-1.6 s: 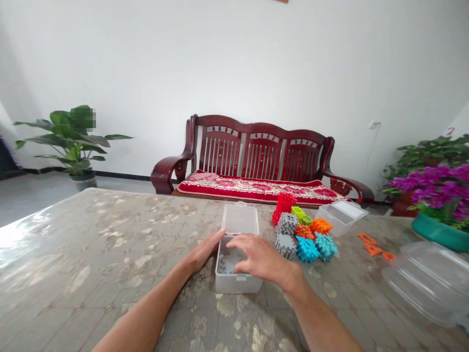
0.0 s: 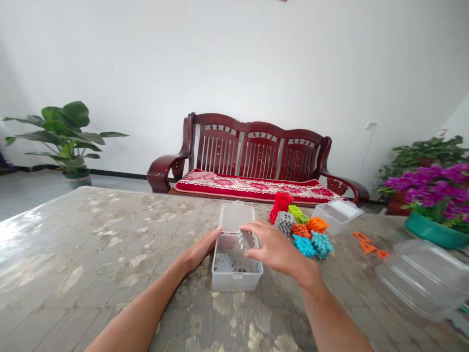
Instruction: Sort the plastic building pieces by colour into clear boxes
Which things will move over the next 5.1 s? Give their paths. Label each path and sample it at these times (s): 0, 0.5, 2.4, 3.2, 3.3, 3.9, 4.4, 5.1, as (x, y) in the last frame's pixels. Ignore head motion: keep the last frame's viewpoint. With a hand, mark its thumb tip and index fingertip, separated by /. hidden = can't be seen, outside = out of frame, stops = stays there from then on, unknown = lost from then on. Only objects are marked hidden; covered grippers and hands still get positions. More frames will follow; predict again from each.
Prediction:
grey square building piece: (245, 241) (242, 265) hidden hidden hidden hidden hidden hidden
grey square building piece: hidden hidden (235, 253) (244, 263) (244, 263) hidden hidden hidden
grey square building piece: hidden hidden (281, 243) (278, 244) (278, 243) (248, 254) (245, 264) (245, 264)
right hand: (248, 251)/(239, 229) (256, 250)/(243, 237) (233, 259)/(225, 242) (288, 250)/(275, 237) (288, 249)/(275, 235) (247, 264)/(238, 240) (279, 245)/(267, 231) (288, 248)/(276, 242)

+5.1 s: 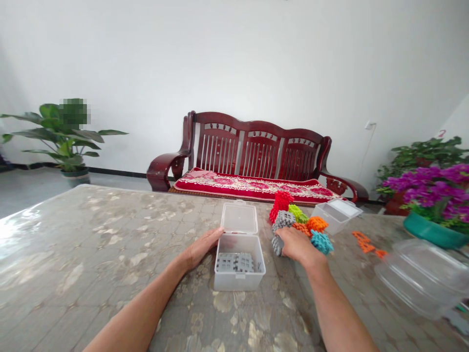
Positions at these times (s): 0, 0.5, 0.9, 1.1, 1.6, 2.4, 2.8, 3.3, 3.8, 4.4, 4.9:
grey square building piece: (278, 243) (272, 238) (237, 253) (233, 261) (233, 261) (233, 261) hidden hidden hidden hidden hidden
grey square building piece: hidden hidden hidden hidden (278, 245) (254, 241) (234, 260) (234, 260) (234, 260) hidden hidden
grey square building piece: hidden hidden hidden hidden hidden hidden hidden (276, 245) (277, 243) (237, 256) (235, 261)
right hand: (288, 247)/(276, 241) (264, 247)/(255, 225) (239, 261)/(226, 245) (250, 246)/(239, 233) (287, 253)/(275, 241) (256, 254)/(249, 230) (263, 246)/(256, 234) (285, 251)/(273, 241) (281, 247)/(274, 236) (235, 268)/(228, 247) (279, 241)/(269, 229)

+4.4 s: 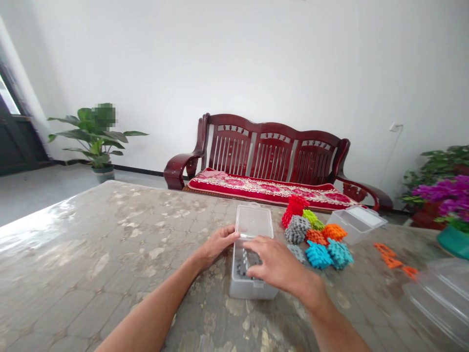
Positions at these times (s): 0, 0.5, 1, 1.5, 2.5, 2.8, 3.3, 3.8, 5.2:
grey square building piece: (296, 252) (296, 252) (290, 252) (271, 246) (256, 266) (256, 266) (256, 266) (256, 266) hidden
grey square building piece: hidden hidden hidden hidden hidden (291, 252) (292, 251) (290, 253) (257, 258)
right hand: (248, 271)/(241, 249) (293, 247)/(282, 233) (297, 257)/(285, 248) (278, 252)/(261, 232) (280, 250)/(267, 243) (301, 257)/(288, 243) (302, 253)/(288, 243) (298, 259)/(286, 246) (263, 255)/(252, 252)

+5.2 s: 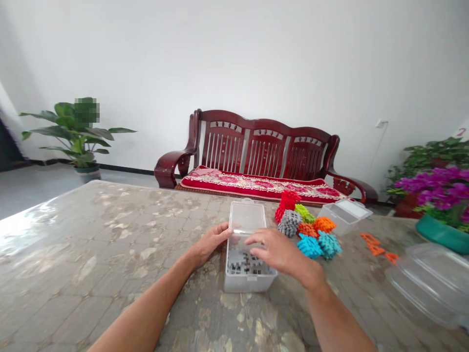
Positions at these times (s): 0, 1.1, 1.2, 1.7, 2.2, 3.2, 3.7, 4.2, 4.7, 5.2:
grey square building piece: hidden (280, 249) (279, 248) (280, 236) (265, 239) (257, 261) (257, 261) (257, 261) hidden hidden
grey square building piece: hidden hidden hidden hidden (296, 216) (294, 217) (293, 218) (294, 218) (262, 238) (240, 261)
right hand: (257, 250)/(246, 248) (288, 254)/(278, 243) (287, 253)/(278, 243) (281, 233)/(273, 229) (270, 234)/(259, 226) (282, 223)/(274, 217) (298, 225)/(293, 209) (297, 223)/(293, 206) (265, 251)/(256, 227) (252, 260)/(240, 256)

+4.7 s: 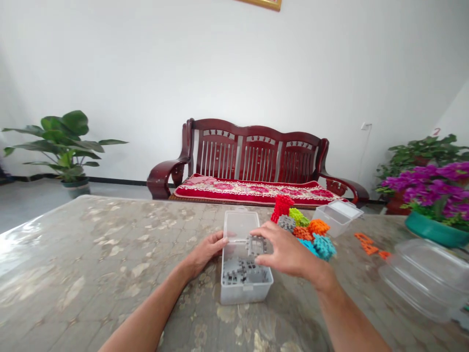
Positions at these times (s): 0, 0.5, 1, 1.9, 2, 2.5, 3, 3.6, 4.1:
grey square building piece: (256, 245) (235, 270) stops
grey square building piece: (287, 222) (287, 222) (287, 222) (286, 222) (286, 220) (254, 255) (253, 267) stops
right hand: (260, 258)/(250, 234) (248, 268)/(235, 265) (250, 259)/(239, 261) (284, 223)/(287, 213) (283, 222)/(286, 211) (257, 270)/(244, 243) (253, 265)/(246, 253) (286, 223)/(284, 215) (286, 226)/(287, 215)

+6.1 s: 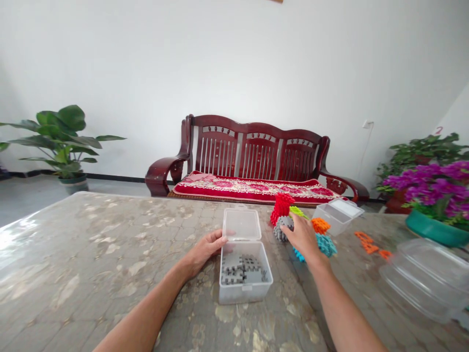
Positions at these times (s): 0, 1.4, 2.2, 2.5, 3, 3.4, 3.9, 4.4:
grey square building piece: (284, 224) (242, 271) (231, 266) stops
grey square building piece: hidden (283, 226) (283, 226) (283, 226) (283, 226) (279, 219) (254, 254) (253, 266)
right hand: (283, 225)/(288, 213) (249, 281)/(235, 264) (241, 277)/(228, 281) (263, 232)/(256, 231) (283, 225)/(284, 216) (276, 225)/(277, 212) (257, 267)/(244, 254) (255, 260)/(245, 267)

